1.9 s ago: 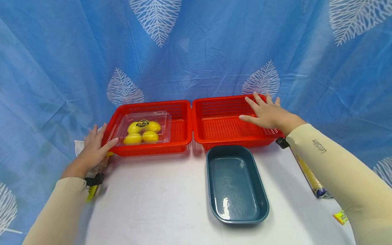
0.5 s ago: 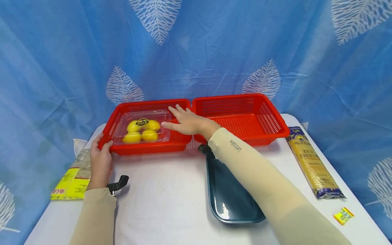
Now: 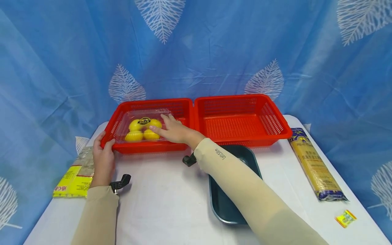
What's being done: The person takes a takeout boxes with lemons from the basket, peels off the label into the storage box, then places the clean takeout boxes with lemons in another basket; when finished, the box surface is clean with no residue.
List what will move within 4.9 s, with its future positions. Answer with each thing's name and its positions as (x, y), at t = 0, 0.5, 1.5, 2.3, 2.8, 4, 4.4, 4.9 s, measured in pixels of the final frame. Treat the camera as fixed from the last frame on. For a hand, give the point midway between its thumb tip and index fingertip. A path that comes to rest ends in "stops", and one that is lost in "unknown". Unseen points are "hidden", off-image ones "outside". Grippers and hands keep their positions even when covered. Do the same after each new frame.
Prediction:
clear plastic box of lemons: (145, 127) (144, 127) (144, 127) (144, 127) (145, 126) (144, 115) (144, 113) (145, 118)
round black and yellow label: (144, 120) (144, 121) (144, 121) (143, 121) (144, 121) (144, 108) (144, 106) (145, 109)
right hand: (156, 121) (159, 120) (164, 120) (162, 121) (163, 120) (165, 107) (167, 105) (170, 109)

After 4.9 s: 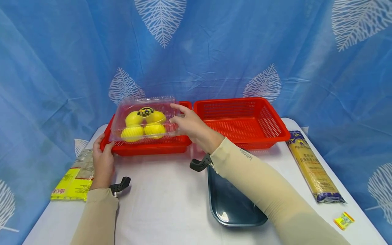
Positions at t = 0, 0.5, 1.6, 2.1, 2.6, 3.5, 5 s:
clear plastic box of lemons: (145, 120) (147, 128) (156, 156) (158, 170) (161, 179) (164, 185) (160, 185)
round black and yellow label: (145, 112) (146, 119) (155, 145) (156, 159) (159, 167) (161, 175) (160, 176)
right hand: (170, 112) (173, 118) (187, 142) (190, 155) (191, 164) (190, 172) (188, 177)

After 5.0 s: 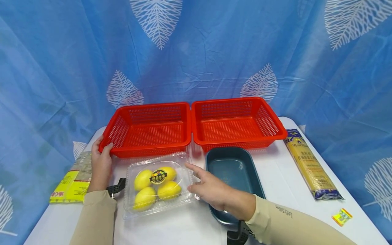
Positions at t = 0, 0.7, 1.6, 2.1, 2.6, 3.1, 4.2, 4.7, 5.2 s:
left hand: (106, 139) (100, 145) (133, 176) (135, 176) stops
right hand: (186, 177) (186, 177) (186, 177) (185, 177) (185, 173) (166, 168) (162, 175) stops

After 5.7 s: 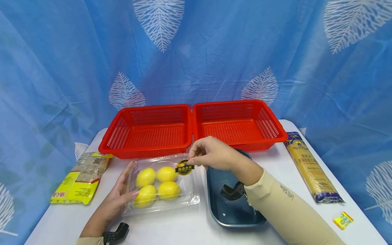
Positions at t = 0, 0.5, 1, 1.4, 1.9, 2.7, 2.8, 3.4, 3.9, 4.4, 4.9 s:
clear plastic box of lemons: (160, 184) (161, 184) (161, 183) (161, 183) (160, 183) (161, 183) (161, 183) (161, 183) (161, 183) (156, 184) (163, 164)
round black and yellow label: (184, 167) (223, 171) (227, 178) stops
left hand: (137, 175) (137, 176) (137, 176) (137, 176) (137, 175) (137, 175) (137, 175) (137, 175) (134, 175) (125, 174) (129, 150)
right hand: (191, 163) (228, 168) (233, 173) (234, 163) (248, 150) (273, 142) stops

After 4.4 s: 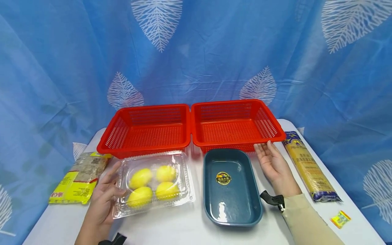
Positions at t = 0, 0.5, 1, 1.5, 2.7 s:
clear plastic box of lemons: (154, 184) (161, 164) (202, 121) (224, 116) (231, 126)
left hand: (123, 174) (127, 150) (173, 108) (200, 103) (213, 114)

